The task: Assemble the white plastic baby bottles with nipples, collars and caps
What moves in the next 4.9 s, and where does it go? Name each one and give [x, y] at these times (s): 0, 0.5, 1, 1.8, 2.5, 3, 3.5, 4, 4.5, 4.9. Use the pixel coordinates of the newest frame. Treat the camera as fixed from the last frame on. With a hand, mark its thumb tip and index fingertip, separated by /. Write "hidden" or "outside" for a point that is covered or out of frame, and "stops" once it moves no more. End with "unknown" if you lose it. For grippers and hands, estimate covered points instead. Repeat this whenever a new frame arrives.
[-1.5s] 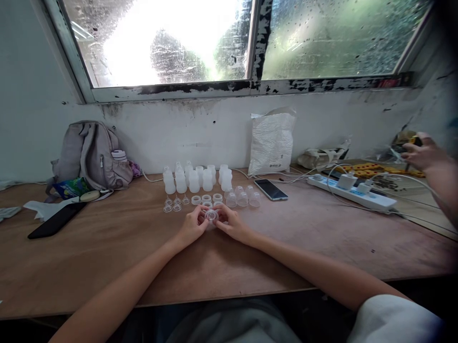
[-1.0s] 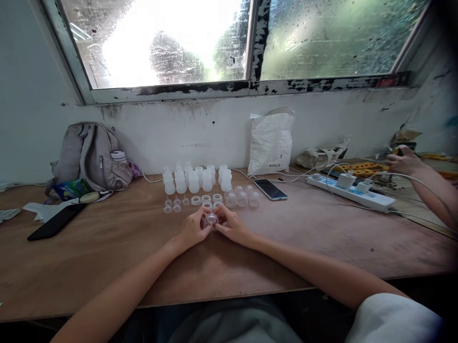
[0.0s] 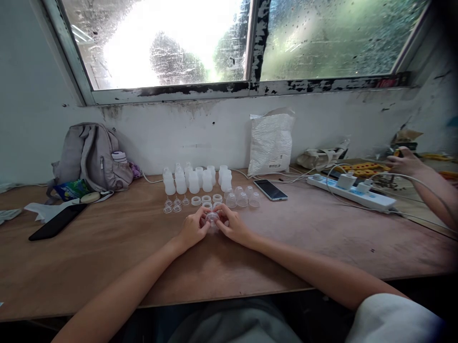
right hand: [217, 220]/[214, 214] [215, 221]/[213, 216] [214, 218]/[214, 216] [216, 220]/[213, 215] [215, 221]/[215, 218] [215, 221]/[215, 219] stops

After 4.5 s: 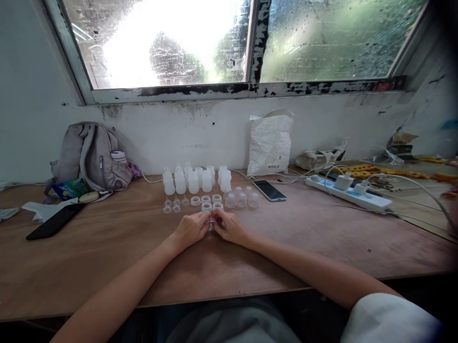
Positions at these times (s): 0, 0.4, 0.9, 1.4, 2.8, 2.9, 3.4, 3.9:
left hand: [209, 222]/[212, 220] [209, 224]/[210, 221] [203, 223]/[206, 219] [204, 225]/[208, 221] [206, 214]/[207, 204] [206, 212]/[206, 205] [211, 218]/[212, 217] [207, 215]/[210, 221]

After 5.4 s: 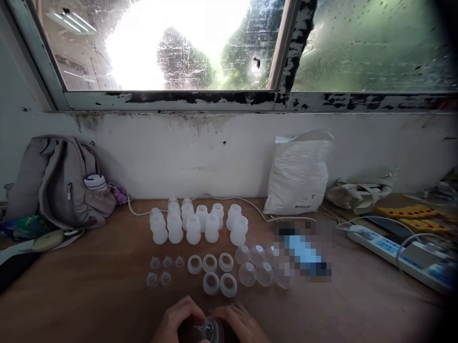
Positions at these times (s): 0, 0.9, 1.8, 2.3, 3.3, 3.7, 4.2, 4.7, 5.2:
white screw collar: [214, 333] [203, 319] [198, 315] [189, 308] [231, 333] [230, 328] [232, 327] [237, 332] [234, 330]
clear silicone nipple: [207, 330] [195, 310] [193, 307] [183, 302] [229, 321] [230, 314] [233, 314] [237, 318] [234, 318]
white plastic baby bottle: [203, 216] [203, 216] [201, 217] [222, 246] outside outside [224, 323] stops
left hand: outside/[202, 331] [198, 322]/[195, 315] [195, 312]/[193, 304] [185, 306]/[184, 298] [230, 336]/[230, 315] outside/[223, 304] outside/[242, 318] outside/[248, 323] outside/[246, 315]

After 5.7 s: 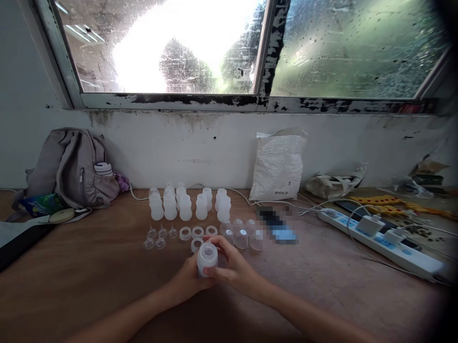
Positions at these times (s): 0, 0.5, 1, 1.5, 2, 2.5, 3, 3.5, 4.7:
white screw collar: [208, 254] [216, 252] [222, 237] [219, 233] [216, 247] [219, 250] [214, 245] [207, 232] [217, 236]
clear silicone nipple: [208, 248] [218, 244] [223, 227] [220, 225] hidden hidden hidden [209, 224] [224, 231]
white plastic baby bottle: [207, 267] [208, 278] [218, 266] [217, 259] [213, 260] [217, 267] [208, 254] [202, 246] [203, 247]
clear dome cap: [241, 239] [241, 239] [241, 239] [241, 239] [241, 239] [241, 239] [241, 239] [241, 238] [230, 232]
left hand: [216, 279]/[218, 252] [220, 286]/[220, 260] [228, 265]/[230, 259] [224, 260]/[228, 259] [226, 271]/[218, 245] [226, 276]/[224, 267] [219, 259]/[209, 242] [212, 252]/[204, 239] [210, 256]/[203, 238]
right hand: [207, 271]/[207, 244] [212, 254]/[211, 246] [212, 234]/[207, 228] [211, 229]/[205, 214] [210, 240]/[213, 229] [212, 243]/[213, 240] [217, 236]/[217, 233] [226, 240]/[229, 234] [228, 233]/[227, 224]

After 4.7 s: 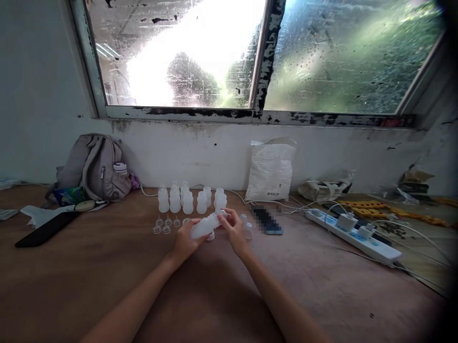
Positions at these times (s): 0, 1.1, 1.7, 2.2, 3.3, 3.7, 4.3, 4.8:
white screw collar: [213, 221] [213, 242] [215, 237] [216, 240] [217, 244] [217, 243] [214, 226] [202, 182]
clear silicone nipple: [219, 217] [218, 241] [219, 234] [221, 236] hidden hidden hidden [207, 177]
white plastic baby bottle: [202, 229] [200, 243] [201, 241] [200, 246] [200, 246] [201, 245] [199, 231] [192, 193]
clear dome cap: [223, 218] [219, 244] [220, 243] [222, 244] [222, 247] [222, 247] [220, 226] [209, 179]
left hand: [207, 236]/[202, 222] [202, 251]/[206, 232] [202, 245]/[200, 231] [201, 251]/[201, 235] [203, 245]/[200, 238] [202, 247]/[201, 237] [197, 238]/[197, 225] [190, 229]/[188, 213]
right hand: [221, 216]/[221, 211] [217, 231]/[221, 245] [224, 229]/[216, 235] [222, 228]/[217, 241] [221, 242]/[215, 241] [223, 240]/[217, 244] [216, 217]/[216, 225] [208, 181]/[211, 174]

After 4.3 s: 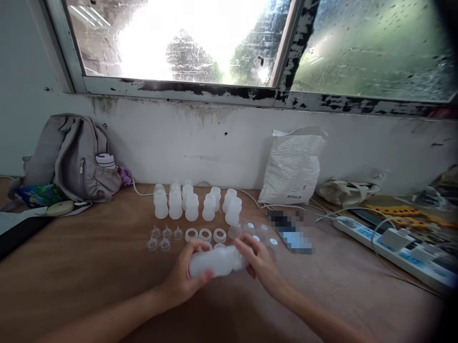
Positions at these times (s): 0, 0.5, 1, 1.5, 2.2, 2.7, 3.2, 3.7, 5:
white screw collar: [235, 257] [224, 196] [199, 181] [201, 187] stops
clear silicone nipple: hidden [233, 188] [200, 174] [202, 182] stops
white plastic baby bottle: [213, 262] [207, 213] [197, 191] [199, 198] stops
clear dome cap: [243, 255] [232, 189] [200, 175] [202, 183] stops
white screw collar: [205, 250] [205, 250] [205, 250] [205, 250] [205, 250] [205, 250] [210, 261] [216, 258] [208, 269]
clear silicone nipple: [165, 244] [165, 244] [165, 244] [165, 244] [165, 244] [173, 247] [182, 249] [206, 267] [205, 269]
left hand: [210, 274]/[208, 252] [198, 257]/[194, 230] [188, 252]/[198, 247] [191, 257]/[198, 258] [191, 257]/[197, 259] [188, 250]/[194, 250] [182, 247]/[179, 249] [215, 273]/[212, 269] [208, 285]/[213, 259]
right hand: [237, 242]/[235, 251] [231, 192]/[233, 178] [199, 176]/[201, 169] [200, 189]/[201, 181] [219, 189]/[215, 186] [218, 268]/[207, 260] [215, 270]/[212, 265] [224, 271]/[220, 254] [212, 266]/[211, 267]

